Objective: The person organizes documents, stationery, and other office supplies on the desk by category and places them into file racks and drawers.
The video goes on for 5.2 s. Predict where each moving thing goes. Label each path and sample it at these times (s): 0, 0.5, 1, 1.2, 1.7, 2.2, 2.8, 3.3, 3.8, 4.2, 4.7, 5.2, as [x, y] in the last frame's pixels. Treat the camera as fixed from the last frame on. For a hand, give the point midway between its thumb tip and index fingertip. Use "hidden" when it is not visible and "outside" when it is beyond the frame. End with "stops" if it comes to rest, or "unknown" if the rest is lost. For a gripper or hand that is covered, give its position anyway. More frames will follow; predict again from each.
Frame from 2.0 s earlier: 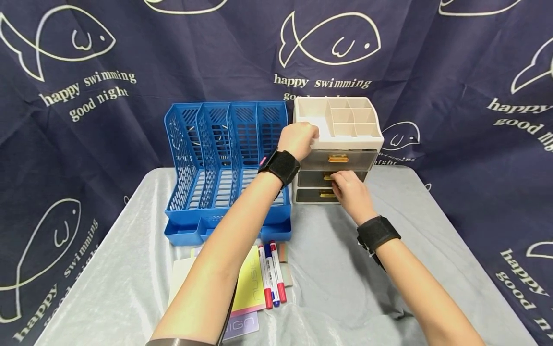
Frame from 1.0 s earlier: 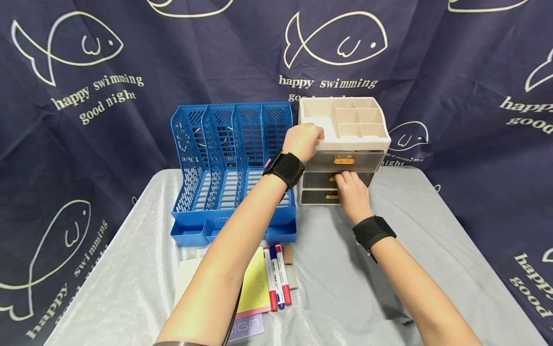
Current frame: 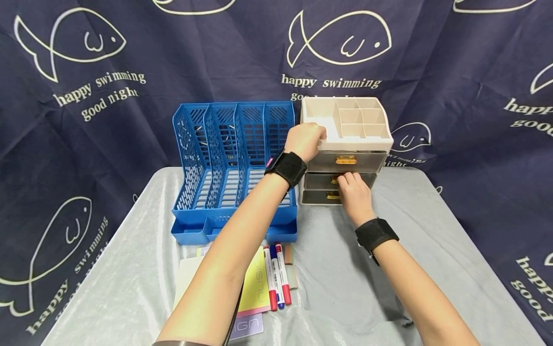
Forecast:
translucent gray drawer with gold handle: [334, 180] [337, 184] [339, 188] [339, 190] [340, 194] stops
right hand: [341, 182] [343, 189] [344, 196] [344, 200] [345, 208] [344, 214] [342, 213] [312, 231] [292, 268] [285, 278] stops

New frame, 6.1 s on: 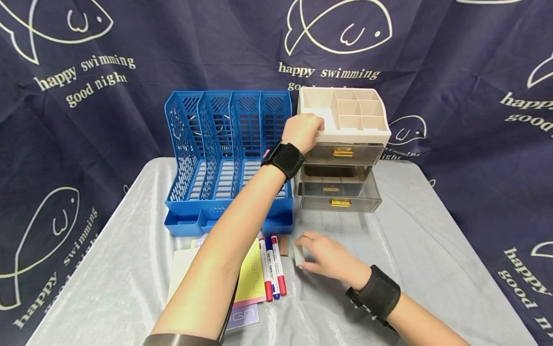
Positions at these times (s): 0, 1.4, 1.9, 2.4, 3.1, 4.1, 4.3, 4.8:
white eraser: [299, 256] [323, 203] [326, 185] [329, 180] [330, 186] stops
right hand: [294, 257] [320, 205] [323, 185] [328, 180] [328, 186] [330, 189] [330, 188] [334, 184]

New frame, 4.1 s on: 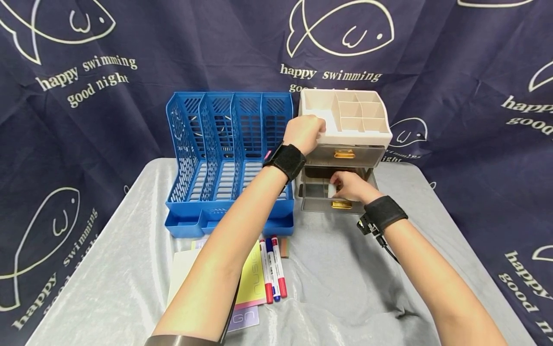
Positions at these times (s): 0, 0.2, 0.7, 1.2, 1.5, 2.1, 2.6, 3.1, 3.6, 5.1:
peach eraser: [283, 248] [283, 248] [283, 248] [283, 248] [283, 248] [283, 248] [283, 248] [283, 248] [285, 247] [300, 243]
right hand: [331, 191] [331, 190] [335, 185] [330, 187] [321, 193] [312, 205] [298, 225] [288, 241] [282, 249] [296, 246]

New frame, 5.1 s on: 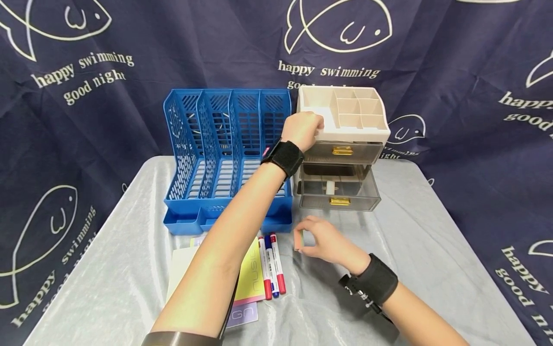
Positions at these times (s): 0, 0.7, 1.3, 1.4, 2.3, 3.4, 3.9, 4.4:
peach eraser: [298, 240] [318, 229] [327, 218] [328, 216] [347, 191] [347, 185] [343, 186] [341, 187]
right hand: [295, 243] [315, 233] [325, 221] [327, 220] [347, 194] [348, 185] [343, 187] [340, 189]

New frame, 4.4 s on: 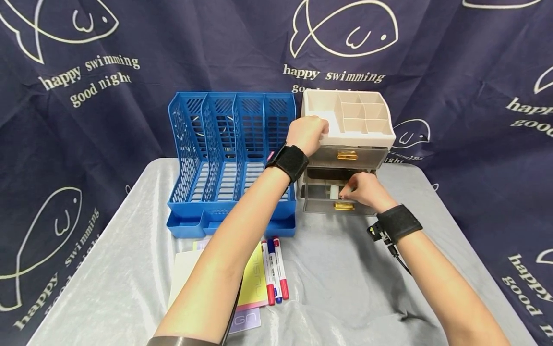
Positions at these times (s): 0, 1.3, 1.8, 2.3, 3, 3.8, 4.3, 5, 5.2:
right hand: [344, 193] [345, 195] [349, 187] [351, 188] [341, 209] [341, 210] [344, 208] [344, 197] [343, 194]

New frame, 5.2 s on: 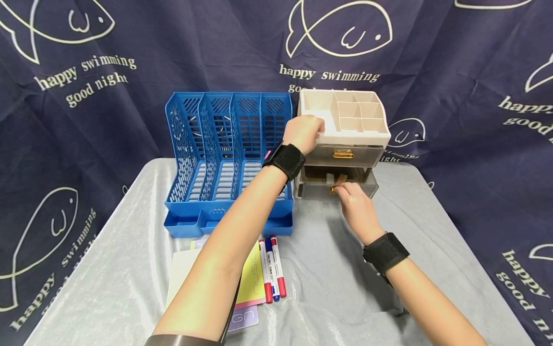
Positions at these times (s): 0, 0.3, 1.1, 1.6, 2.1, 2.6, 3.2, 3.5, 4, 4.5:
right hand: [339, 192] [337, 187] [334, 181] [335, 178] [334, 177] [330, 186] [326, 195] stops

